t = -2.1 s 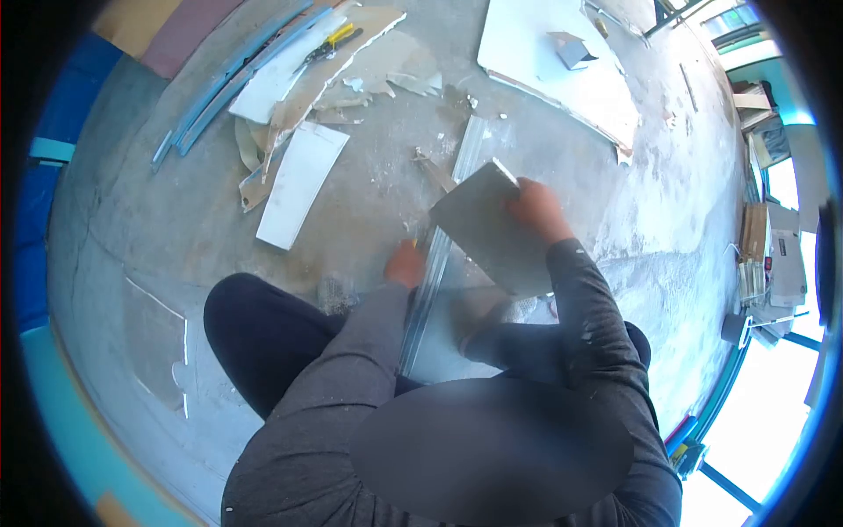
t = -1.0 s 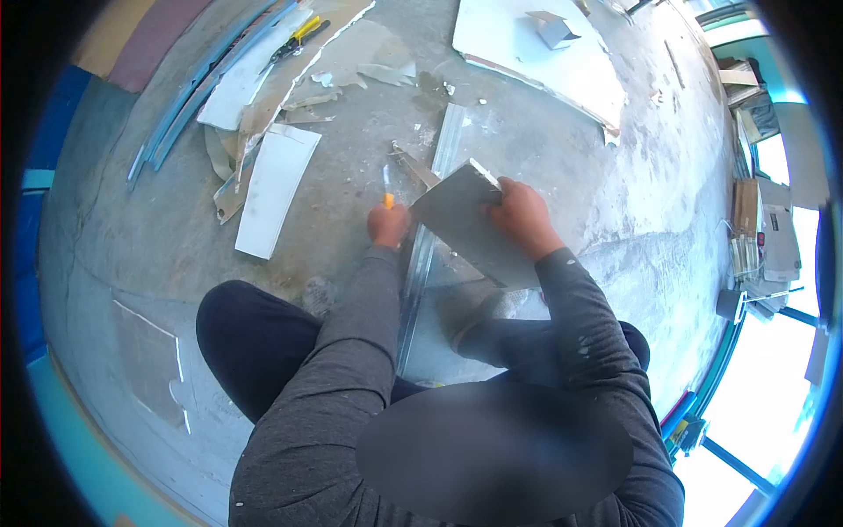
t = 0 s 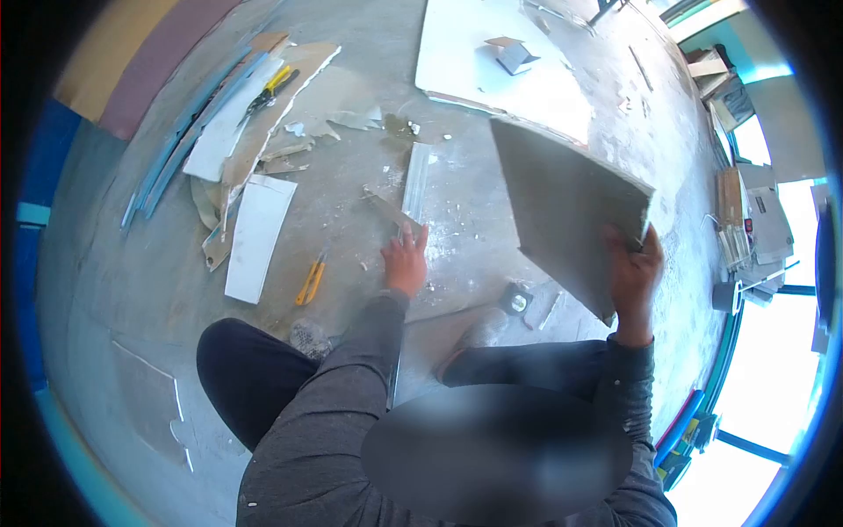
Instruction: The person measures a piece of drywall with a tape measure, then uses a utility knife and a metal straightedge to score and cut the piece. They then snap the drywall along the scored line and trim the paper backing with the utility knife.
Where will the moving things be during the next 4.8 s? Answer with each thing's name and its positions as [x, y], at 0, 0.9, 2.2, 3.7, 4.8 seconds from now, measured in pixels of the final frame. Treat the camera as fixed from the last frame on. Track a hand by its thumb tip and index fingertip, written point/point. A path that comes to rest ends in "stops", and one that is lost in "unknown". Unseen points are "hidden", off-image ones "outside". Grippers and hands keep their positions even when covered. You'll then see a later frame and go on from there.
rectangular drywall piece with torn paper: [569, 211] [529, 230] [472, 251] [443, 246] [455, 252]
metal channel straightedge: [406, 257] [367, 254] [347, 282] stops
black tape measure with green blade: [518, 300] [518, 300] [518, 300] [518, 300] [516, 275]
narrow drywall offcut strip: [393, 213] [316, 173] hidden hidden hidden
left hand: [420, 255]/[423, 228] [375, 277]/[351, 254] [397, 247]/[396, 226] [432, 303]/[431, 302] [363, 303]/[355, 267]
right hand: [612, 233]/[618, 222] [574, 239]/[581, 220] [640, 238]/[624, 237] [628, 207]/[593, 196] [505, 280]/[527, 272]

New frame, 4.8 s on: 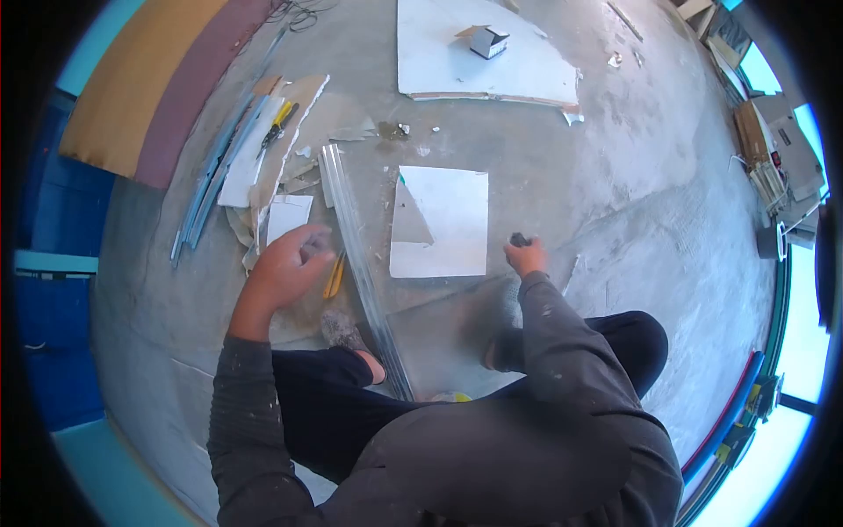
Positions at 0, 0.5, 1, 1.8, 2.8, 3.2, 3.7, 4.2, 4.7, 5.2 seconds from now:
black tape measure with green blade: [520, 241] [422, 297] [350, 296] [352, 218] [431, 318] [523, 253] [526, 195] [521, 176] stops
left hand: [328, 256]/[325, 233] [422, 293]/[426, 267] [329, 278]/[354, 267] [383, 224]/[348, 185] [425, 288]/[417, 288] [358, 243]/[361, 237] [394, 193]/[392, 196] [401, 172]/[394, 178] stops
right hand: [508, 247]/[531, 237] [417, 325]/[423, 265] unknown

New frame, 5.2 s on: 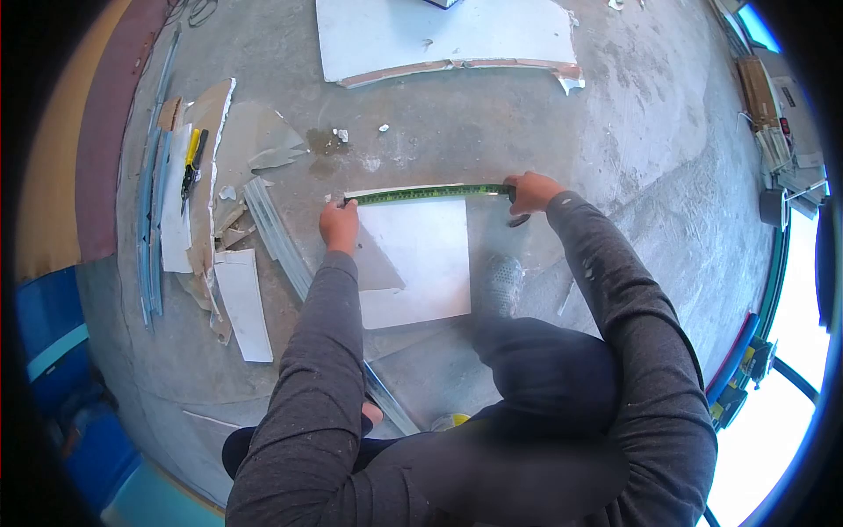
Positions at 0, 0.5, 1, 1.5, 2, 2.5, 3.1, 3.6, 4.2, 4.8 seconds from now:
rectangular drywall piece with torn paper: [411, 257] [411, 257] [411, 257] [409, 255] [390, 233] [412, 199] stops
black tape measure with green blade: [512, 192] [512, 192] [521, 194] [475, 195] [496, 221] [496, 217] [424, 247] [449, 237] [514, 177] [507, 160]
left hand: [353, 201]/[345, 206] [353, 201]/[345, 205] [362, 239]/[329, 232] [382, 313]/[383, 315] [318, 253]/[322, 244] [395, 195]/[396, 194] [382, 205]/[389, 206] [399, 206]/[405, 207] [392, 157]/[398, 163] [360, 161]/[364, 176]
right hand: [518, 209]/[510, 190] [517, 208]/[511, 190] [521, 207]/[516, 190] [465, 207]/[460, 186] [483, 230]/[477, 213] [485, 231]/[477, 210] [579, 110]/[470, 126] [453, 243]/[441, 183] [492, 167]/[501, 168] [493, 146]/[490, 145]

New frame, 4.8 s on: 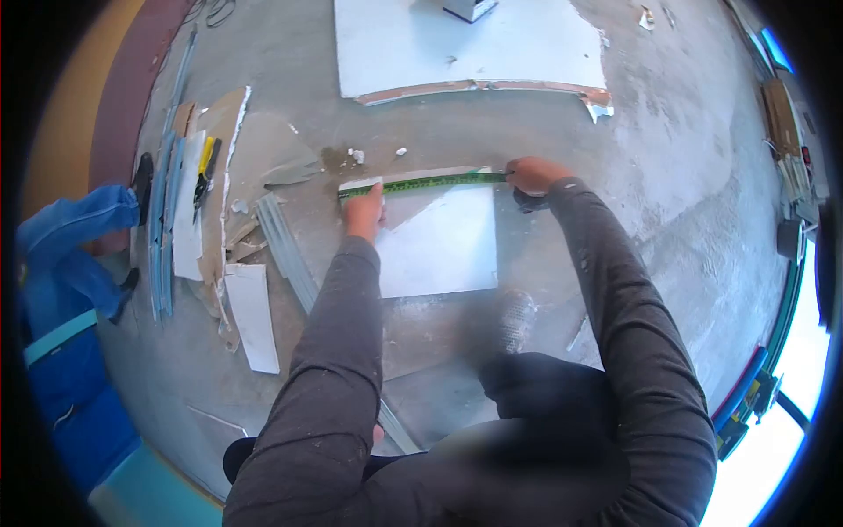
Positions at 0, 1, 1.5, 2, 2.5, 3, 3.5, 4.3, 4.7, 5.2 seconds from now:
rectangular drywall piece with torn paper: [429, 237] [429, 237] [429, 248] [435, 253] [400, 250] [396, 254] [360, 292] [348, 476] [342, 462] [322, 344]
black tape measure with green blade: [528, 194] [542, 215] [557, 226] [575, 232] [567, 219] [554, 229] [572, 249] outside [543, 509] [497, 478]
left hand: [376, 184]/[379, 200] [353, 241]/[331, 234] [396, 225]/[387, 189] [414, 228]/[407, 188] [357, 294]/[356, 276] [378, 303]/[371, 284] [338, 348]/[325, 323] [271, 495]/[265, 474] [289, 494]/[323, 496] [338, 435]/[337, 418]
right hand: [514, 178]/[511, 176] [523, 198]/[523, 199] [543, 203]/[542, 205] [565, 206]/[561, 213] [563, 189]/[558, 200] [547, 199]/[542, 208] [571, 210]/[559, 219] outside [607, 522]/[558, 523] [497, 492]/[477, 465]

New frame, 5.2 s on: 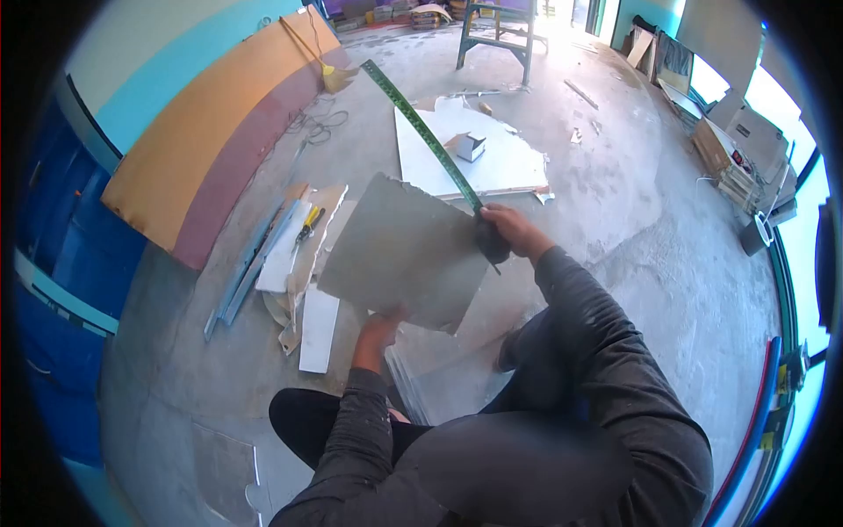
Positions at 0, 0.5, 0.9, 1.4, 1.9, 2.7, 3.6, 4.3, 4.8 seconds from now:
rectangular drywall piece with torn paper: [406, 254] [390, 249] [440, 271] [445, 296] stops
metal channel straightedge: [402, 379] [402, 379] [402, 379] [402, 379] [386, 316] [388, 316] [388, 324] [387, 334] [386, 333]
black tape measure with green blade: [491, 240] [509, 218] [519, 219] [520, 237] [507, 259] [511, 267] [512, 282] [516, 299] [518, 307]
left hand: [402, 308]/[400, 309] [384, 291]/[379, 285] [434, 289]/[439, 274] [445, 323]/[449, 312] [404, 362]/[395, 340] [401, 362]/[396, 338] stops
right hand: [484, 208]/[478, 219] [510, 186]/[502, 193] [519, 186]/[510, 194] [504, 217]/[507, 226] [492, 254]/[496, 257] [499, 259]/[499, 262] [497, 276]/[498, 279] [501, 295]/[504, 298] [502, 307]/[506, 310]

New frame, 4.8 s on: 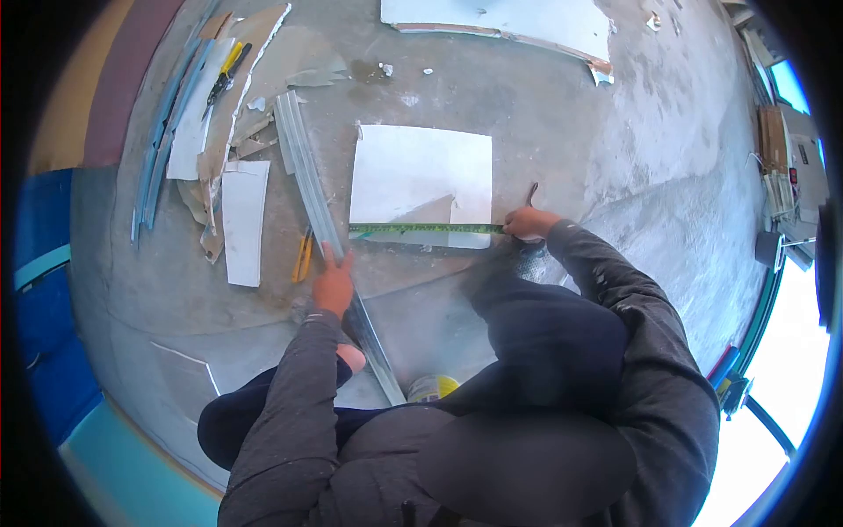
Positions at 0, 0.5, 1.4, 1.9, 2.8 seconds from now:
right hand: [506, 229]/[509, 229] [508, 232]/[510, 234] [507, 233]/[511, 235] [506, 234]/[509, 232] [526, 214]/[538, 201]

